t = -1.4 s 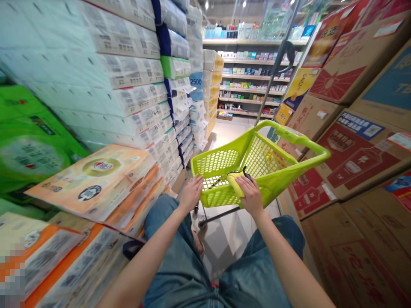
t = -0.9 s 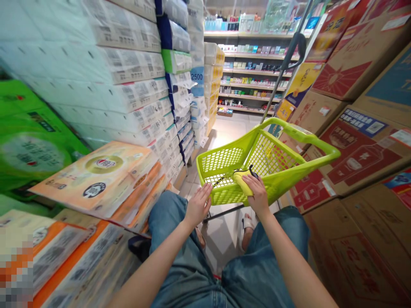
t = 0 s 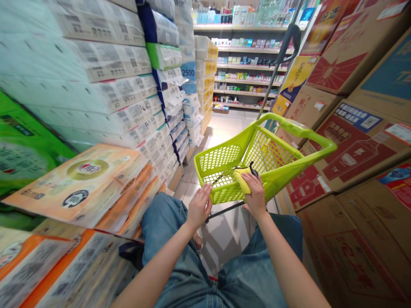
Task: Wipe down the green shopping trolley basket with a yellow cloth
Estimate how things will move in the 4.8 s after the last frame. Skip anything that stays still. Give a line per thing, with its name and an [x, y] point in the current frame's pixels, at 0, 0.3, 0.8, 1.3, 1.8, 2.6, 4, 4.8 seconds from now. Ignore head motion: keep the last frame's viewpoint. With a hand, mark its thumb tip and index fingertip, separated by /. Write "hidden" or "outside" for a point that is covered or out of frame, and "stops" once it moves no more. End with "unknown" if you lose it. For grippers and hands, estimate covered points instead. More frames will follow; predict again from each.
green shopping trolley: [250, 164] [251, 164] [249, 165] [249, 166] [247, 164] [246, 161] [244, 166] [243, 170]
yellow cloth with black trim: [243, 178] [238, 181] [249, 179] [223, 190] [259, 174] [246, 173] [212, 185] [247, 188]
left hand: [208, 199]/[213, 185] [209, 200]/[213, 185] [208, 201]/[213, 186] [211, 204]/[215, 188] [211, 201]/[216, 187] [199, 189]/[202, 177] [199, 197]/[202, 181] [201, 214]/[205, 196]
right hand: [248, 189]/[240, 176] [236, 192]/[230, 176] [255, 190]/[244, 175] [226, 203]/[217, 187] [263, 186]/[255, 172] [248, 182]/[240, 169] [219, 197]/[208, 184] [252, 197]/[243, 184]

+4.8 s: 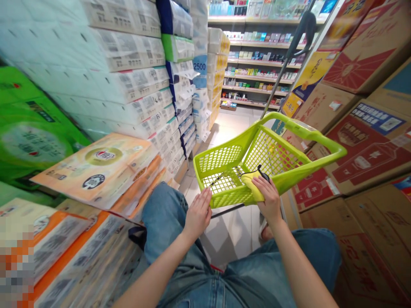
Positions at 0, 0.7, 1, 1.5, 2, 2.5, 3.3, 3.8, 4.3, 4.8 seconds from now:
yellow cloth with black trim: [254, 184] [225, 194] [260, 181] [251, 186] [222, 196] [251, 186] [238, 191] [260, 183] [224, 197] [240, 191]
left hand: [208, 206]/[213, 189] [211, 210]/[214, 192] stops
right hand: [260, 194]/[251, 180] [235, 209]/[223, 194] [260, 194]/[252, 179] [257, 198]/[247, 184] [228, 212]/[217, 196] [250, 204]/[245, 186] [239, 204]/[232, 188] [265, 195]/[257, 181] [231, 213]/[218, 199] [242, 205]/[235, 190]

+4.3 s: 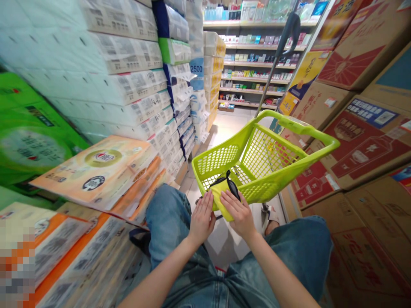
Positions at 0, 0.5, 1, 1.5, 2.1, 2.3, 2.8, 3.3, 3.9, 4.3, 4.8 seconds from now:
yellow cloth with black trim: [224, 195] [240, 189] [227, 194] [229, 193] [257, 182] [226, 195] [261, 181] [225, 196] [231, 193] [249, 185] [224, 196]
right hand: [232, 211]/[219, 197] [242, 203]/[234, 187] [232, 201]/[223, 191] [233, 205]/[223, 188] [256, 195]/[250, 179] [230, 208]/[221, 191] [262, 193]/[255, 178] [229, 208]/[219, 195] [230, 205]/[225, 189] [251, 196]/[245, 183] [226, 209]/[219, 192]

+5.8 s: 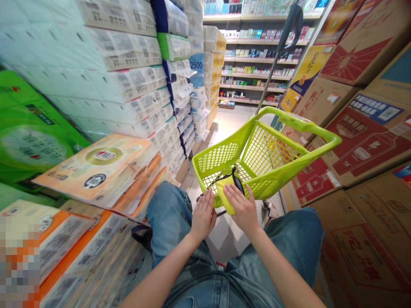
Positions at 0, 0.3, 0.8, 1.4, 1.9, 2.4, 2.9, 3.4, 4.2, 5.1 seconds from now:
green shopping trolley: [250, 163] [249, 162] [249, 161] [249, 162] [249, 162] [244, 157] [237, 148] [243, 147] stops
yellow cloth with black trim: [228, 191] [261, 177] [225, 193] [234, 190] [255, 180] [252, 173] [244, 161] [237, 158] [234, 158] [227, 161]
left hand: [211, 210]/[214, 193] [211, 210]/[214, 193] [212, 209]/[214, 193] [211, 209]/[214, 193] [211, 210]/[214, 193] [211, 203]/[215, 186] [208, 192]/[211, 176] [202, 180]/[204, 164] [199, 176]/[200, 161] [205, 178]/[205, 162]
right hand: [233, 202]/[223, 188] [263, 189]/[256, 174] [230, 205]/[219, 191] [233, 201]/[226, 185] [255, 190]/[248, 178] [254, 182]/[248, 169] [246, 170]/[240, 159] [239, 167]/[234, 154] [235, 168]/[230, 154] [225, 172]/[220, 159]

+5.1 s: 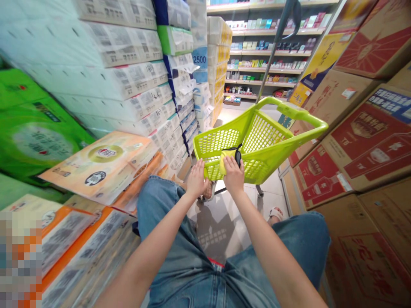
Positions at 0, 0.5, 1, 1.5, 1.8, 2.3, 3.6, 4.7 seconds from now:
green shopping trolley: [249, 146] [243, 140] [240, 144] [243, 152] stops
yellow cloth with black trim: [229, 161] [241, 151] [246, 159] [252, 171] [253, 170] [230, 182] [223, 186] [255, 169]
left hand: [206, 177]/[205, 161] [205, 176]/[206, 160] [209, 185]/[210, 171] [211, 198]/[213, 184] [213, 198]/[215, 184] [213, 202]/[214, 184] stops
right hand: [226, 172]/[221, 158] [244, 162]/[236, 150] [252, 167]/[242, 157] [259, 180]/[248, 169] [260, 178]/[249, 168] [240, 190]/[229, 178] [226, 197]/[218, 184] [257, 179]/[250, 168]

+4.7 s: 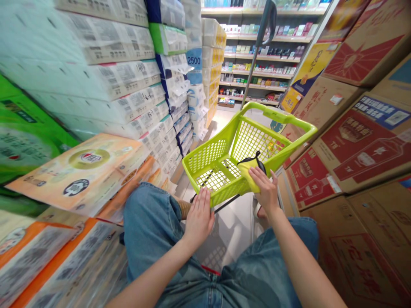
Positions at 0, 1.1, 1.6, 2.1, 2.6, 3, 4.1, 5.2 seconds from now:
yellow cloth with black trim: [251, 174] [225, 190] [255, 170] [224, 189] [231, 186] [247, 176] [229, 187] [221, 194]
right hand: [253, 184]/[246, 172] [230, 203]/[220, 187] [256, 180]/[249, 169] [230, 198]/[220, 188] [231, 196]/[222, 183] [249, 184]/[240, 173] [230, 197]/[221, 184] [226, 206]/[215, 193]

